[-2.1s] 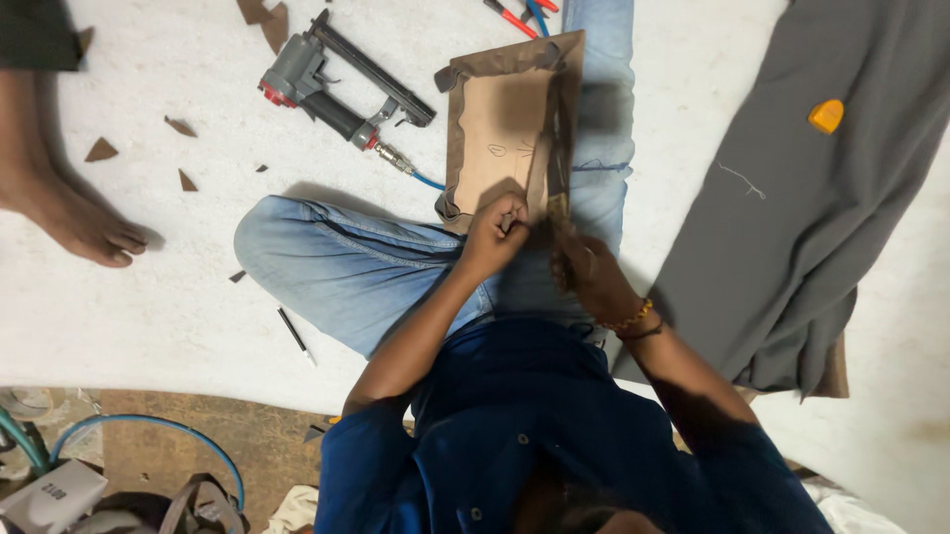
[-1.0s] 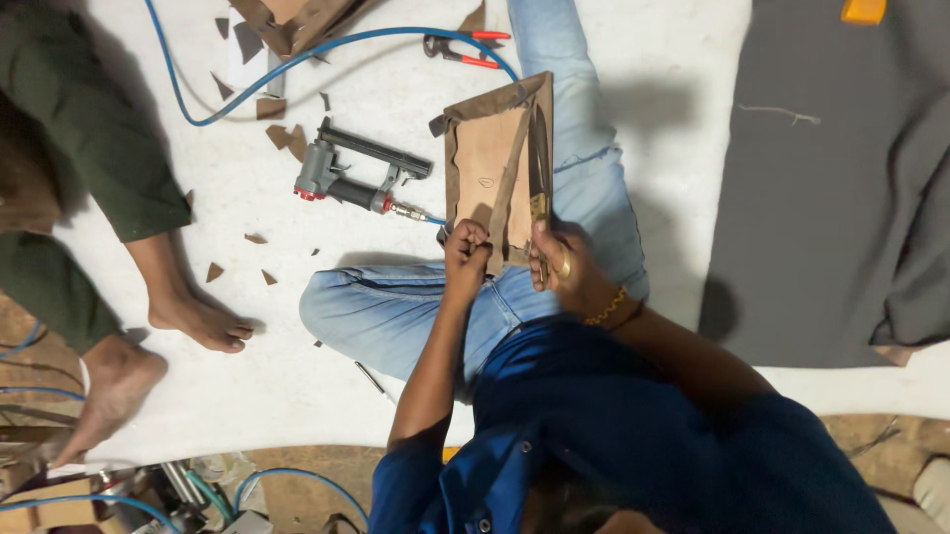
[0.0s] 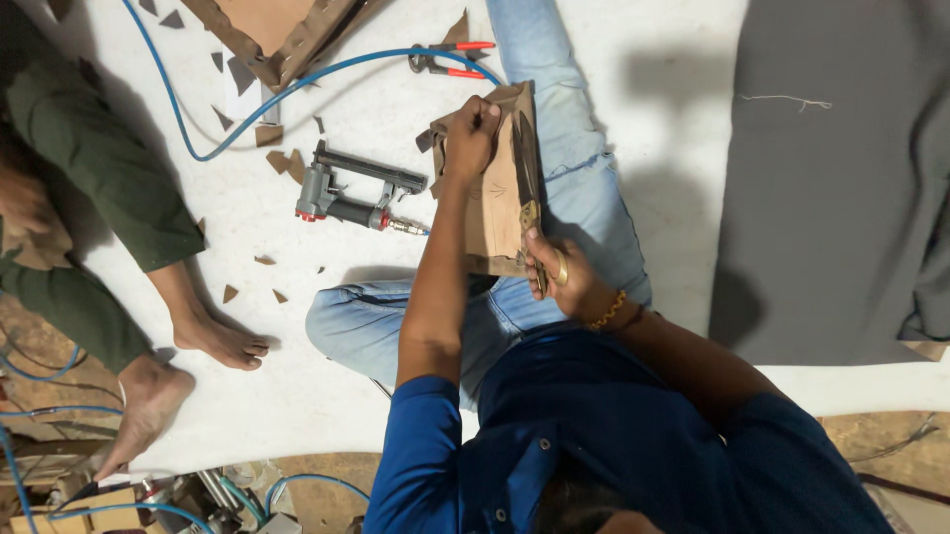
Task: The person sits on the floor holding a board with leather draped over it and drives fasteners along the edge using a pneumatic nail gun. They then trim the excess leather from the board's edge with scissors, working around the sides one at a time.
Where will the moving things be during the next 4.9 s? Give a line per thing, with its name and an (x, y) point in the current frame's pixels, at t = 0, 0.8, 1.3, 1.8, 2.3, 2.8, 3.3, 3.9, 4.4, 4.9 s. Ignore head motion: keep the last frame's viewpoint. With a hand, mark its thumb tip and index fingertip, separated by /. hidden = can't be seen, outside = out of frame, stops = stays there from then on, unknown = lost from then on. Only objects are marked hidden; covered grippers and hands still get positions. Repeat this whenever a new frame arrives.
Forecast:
leather-covered wooden board: (491, 181) (490, 182) (493, 184) (492, 188) (495, 188) (499, 188) (499, 186) (494, 181) (502, 181) (531, 172)
large brass-handled scissors: (530, 211) (525, 206) (528, 200) (661, 155) (637, 83) (566, 75) (593, 90) (675, 120) (658, 196) (745, 184)
long brown leather strip: (442, 148) (446, 167) (448, 166) (444, 166) (445, 165) (442, 143) (445, 130) (460, 214) stops
left hand: (501, 103)/(493, 118) (498, 114)/(502, 125) (498, 115)/(506, 119) (508, 104)/(507, 92) (512, 102)/(508, 93) (518, 93)/(521, 83) (516, 80)/(517, 75) (362, 193)/(360, 191) (466, 241)/(439, 231) (544, 273)/(521, 254)
right hand: (532, 229)/(532, 263) (513, 230)/(514, 248) (516, 225)/(520, 247) (660, 216)/(706, 191) (666, 131)/(703, 81) (606, 108)/(618, 54) (635, 80)/(650, 65) (687, 175)/(717, 165) (664, 244)/(682, 243) (737, 233)/(751, 235)

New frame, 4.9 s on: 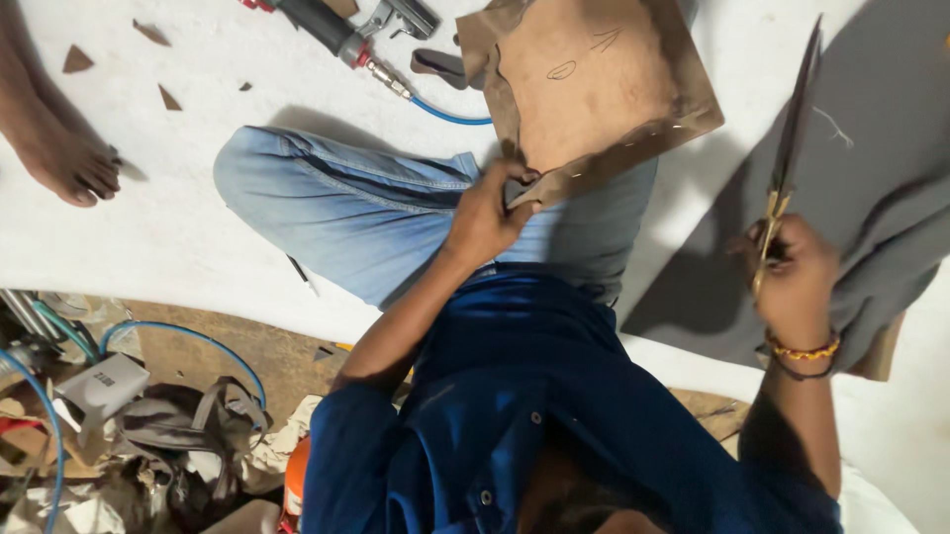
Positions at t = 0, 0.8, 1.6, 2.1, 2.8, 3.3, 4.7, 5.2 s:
leather-covered wooden board: (586, 77) (607, 39) (615, 12) (609, 19) (601, 9) (593, 8) (580, 9) (580, 6)
large brass-handled scissors: (779, 193) (622, 257) (641, 220) (632, 217) (638, 217) (652, 201) (796, 183) (761, 115)
long brown leather strip: (442, 65) (442, 65) (442, 65) (442, 65) (442, 65) (442, 65) (442, 65) (471, 100)
left hand: (540, 202)/(525, 170) (639, 118)/(653, 98) (646, 132)/(665, 88) (654, 122)/(656, 120) (616, 103)/(618, 103) (593, 92)/(597, 94) (636, 109)/(641, 92) (622, 101)/(634, 96)
right hand: (743, 237)/(754, 245) (624, 320)/(601, 315) (636, 265)/(611, 283) (636, 265)/(610, 280) (648, 268)/(617, 287) (650, 258)/(646, 286) (776, 263)/(854, 221) (794, 181)/(856, 113)

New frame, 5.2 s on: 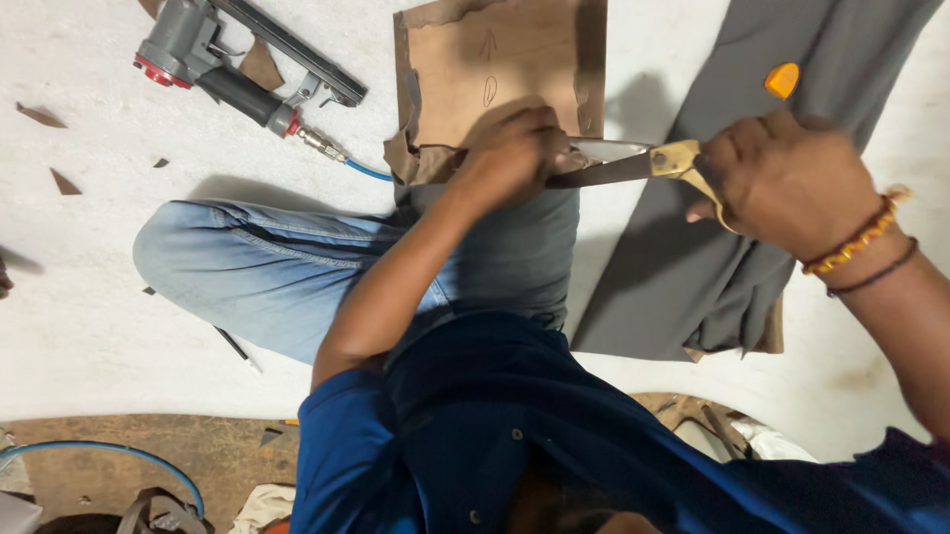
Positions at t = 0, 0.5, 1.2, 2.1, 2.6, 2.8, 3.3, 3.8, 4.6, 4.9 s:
leather-covered wooden board: (500, 77) (500, 75) (496, 60) (460, 54) (492, 79) (489, 84) (484, 110) (489, 129) (459, 122) (460, 122)
large brass-handled scissors: (662, 160) (630, 160) (569, 160) (506, 166) (557, 192) (632, 192) (665, 238) (647, 276) (584, 240) (600, 242)
long brown leather strip: (404, 157) (405, 158) (405, 158) (388, 158) (424, 142) (435, 137) (505, 180) (488, 190) (383, 166) (381, 165)
left hand: (548, 154)/(558, 149) (561, 140)/(560, 139) (570, 136)/(572, 128) (536, 95)/(530, 86) unknown
right hand: (696, 210)/(730, 155) (666, 196)/(698, 167) (598, 198)/(621, 158) (539, 163)/(545, 157) (591, 222)/(613, 205) (637, 240)/(675, 224) (648, 284)/(677, 280) (653, 319)/(693, 304) (608, 274)/(643, 260) (646, 258)/(660, 260)

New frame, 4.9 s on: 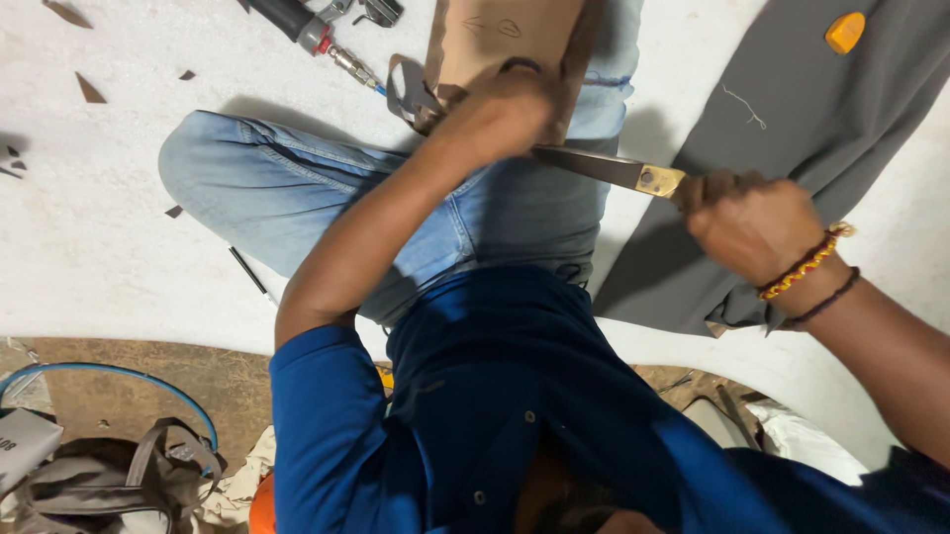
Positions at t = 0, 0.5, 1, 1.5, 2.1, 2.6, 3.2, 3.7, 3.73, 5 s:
large brass-handled scissors: (647, 178) (665, 195) (677, 194) (687, 160) (674, 154) (672, 164) (664, 172) (658, 163) (660, 165) (595, 151)
left hand: (545, 116)/(557, 83) (561, 101)/(553, 94) (529, 133)/(512, 98) (529, 139)/(524, 122) (536, 124)/(530, 117) (536, 113)/(532, 109) (534, 120)/(531, 114) (542, 110)/(536, 105) (542, 111)/(537, 105) (571, 113)/(567, 110)
right hand: (697, 196)/(713, 197) (677, 243)/(728, 229) (689, 241)/(735, 222) (718, 202)/(754, 184) (711, 190)/(741, 160) (718, 185)/(738, 175) (681, 215)/(720, 197) (714, 177)/(728, 180) (711, 181)/(726, 182) (610, 209)/(652, 173)

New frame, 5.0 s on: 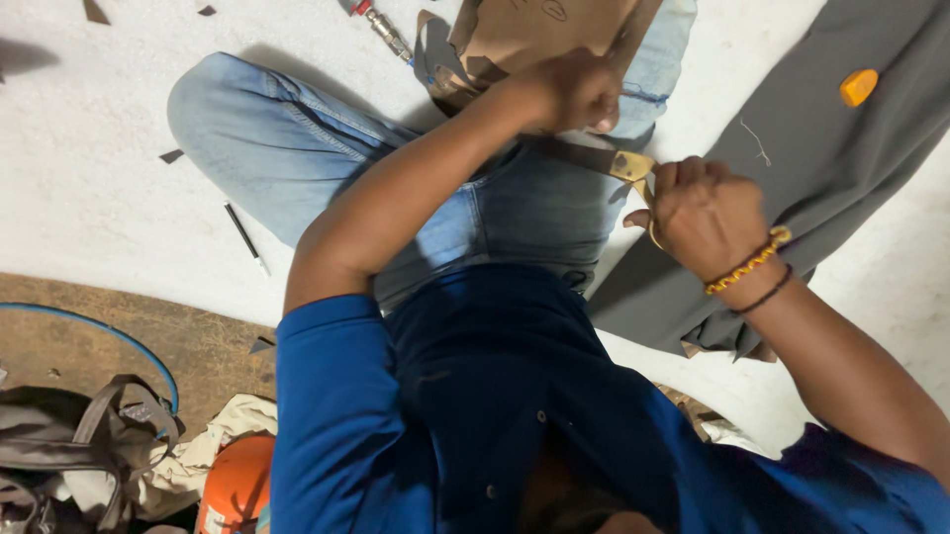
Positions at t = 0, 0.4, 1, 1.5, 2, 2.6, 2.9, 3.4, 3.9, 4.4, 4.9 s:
leather-covered wooden board: (546, 24) (552, 11) (555, 2) (549, 16) (542, 16) (533, 4) (523, 4) (513, 14) (535, 16) (535, 26) (528, 18)
large brass-handled scissors: (623, 165) (616, 154) (599, 142) (625, 153) (620, 144) (594, 125) (575, 127) (600, 141) (583, 151) (556, 198) (544, 194)
long brown leather strip: (442, 65) (441, 63) (438, 55) (443, 84) (426, 67) (433, 66) (426, 58) (422, 59) (418, 50) (460, 87) (419, 53)
left hand: (601, 122)/(598, 118) (618, 96)/(614, 83) (620, 94)/(612, 82) (666, 124)/(660, 123) (633, 10)/(633, 15) (643, 77)/(638, 76) (633, 56)/(635, 54) (636, 43)/(627, 50) outside (449, 69)/(443, 32) (489, 83)/(498, 67)
right hand: (629, 224)/(676, 195) (626, 200)/(665, 182) (608, 198)/(652, 171) (629, 207)/(673, 182) (631, 195)/(668, 173) (600, 178)/(636, 147) (591, 173)/(621, 161) (606, 203)/(643, 164) (595, 207)/(628, 200) (580, 230)/(571, 257) (574, 212)/(560, 249)

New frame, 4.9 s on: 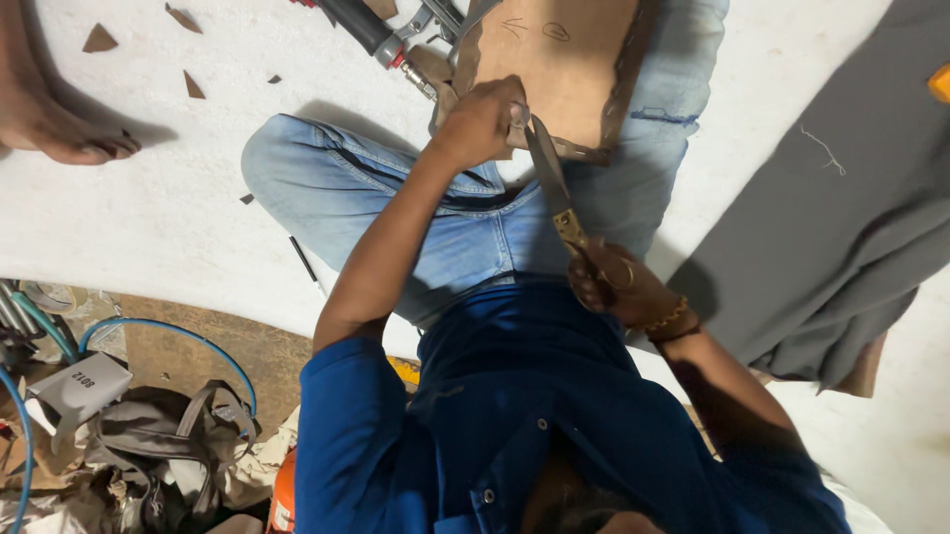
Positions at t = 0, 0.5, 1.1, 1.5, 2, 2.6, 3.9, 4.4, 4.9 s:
leather-covered wooden board: (552, 53) (546, 50) (543, 56) (545, 49) (542, 34) (532, 6) hidden hidden hidden
large brass-handled scissors: (566, 221) (559, 209) (552, 216) (541, 203) (779, 100) (722, 112) (701, 111) (695, 118) (701, 126)
long brown leather strip: (448, 98) (440, 85) (432, 80) (432, 68) (274, 17) stops
left hand: (514, 119)/(520, 103) (506, 113)/(509, 108) (496, 103)/(490, 101) (489, 98)/(485, 99) (249, 52)/(180, 32) (445, 71)/(439, 63) (753, 460)/(798, 487) (779, 344)/(864, 343) outside
right hand: (596, 238)/(585, 274) (599, 226)/(584, 266) (584, 238)/(576, 280) (562, 241)/(565, 269) (718, 141)/(723, 166) (706, 128)/(717, 117) (680, 148)/(687, 147) (676, 152)/(672, 168) (673, 162)/(690, 161)

